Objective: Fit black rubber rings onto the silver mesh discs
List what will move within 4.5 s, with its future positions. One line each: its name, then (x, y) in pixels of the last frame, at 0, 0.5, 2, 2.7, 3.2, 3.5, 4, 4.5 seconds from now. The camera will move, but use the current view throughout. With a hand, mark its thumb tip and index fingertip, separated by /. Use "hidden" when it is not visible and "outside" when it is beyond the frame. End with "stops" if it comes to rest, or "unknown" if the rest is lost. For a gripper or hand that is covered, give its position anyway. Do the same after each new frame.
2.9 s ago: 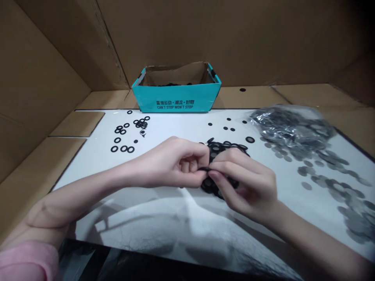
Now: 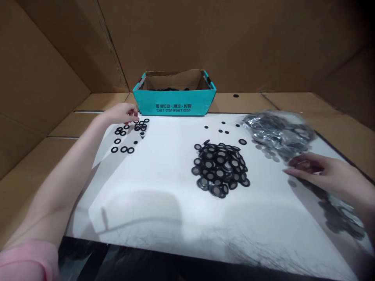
black rubber ring: (137, 118) (174, 132) (202, 166) (206, 171) (205, 168) (209, 166) (210, 165) (208, 170)
silver mesh disc: (287, 167) (260, 159) (202, 166) (207, 171) (205, 168) (209, 166) (210, 165) (208, 170)
left hand: (140, 122)/(136, 119) (174, 135)/(170, 132) (205, 173)/(200, 173) (211, 182)/(202, 176) (207, 177)/(202, 175) (211, 176)/(203, 174) (217, 166)/(202, 172) (209, 179)/(198, 176)
right hand: (282, 169)/(293, 166) (257, 158)/(262, 155) (203, 167)/(205, 182) (210, 172)/(211, 186) (208, 172)/(208, 182) stops

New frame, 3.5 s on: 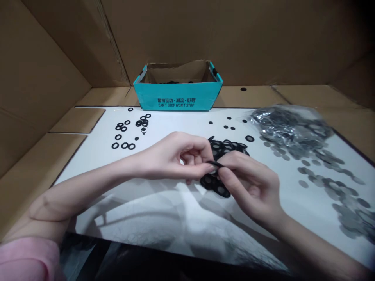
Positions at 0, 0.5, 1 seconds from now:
left hand: (216, 176)/(207, 173) (223, 165)/(207, 171) (214, 179)/(202, 175)

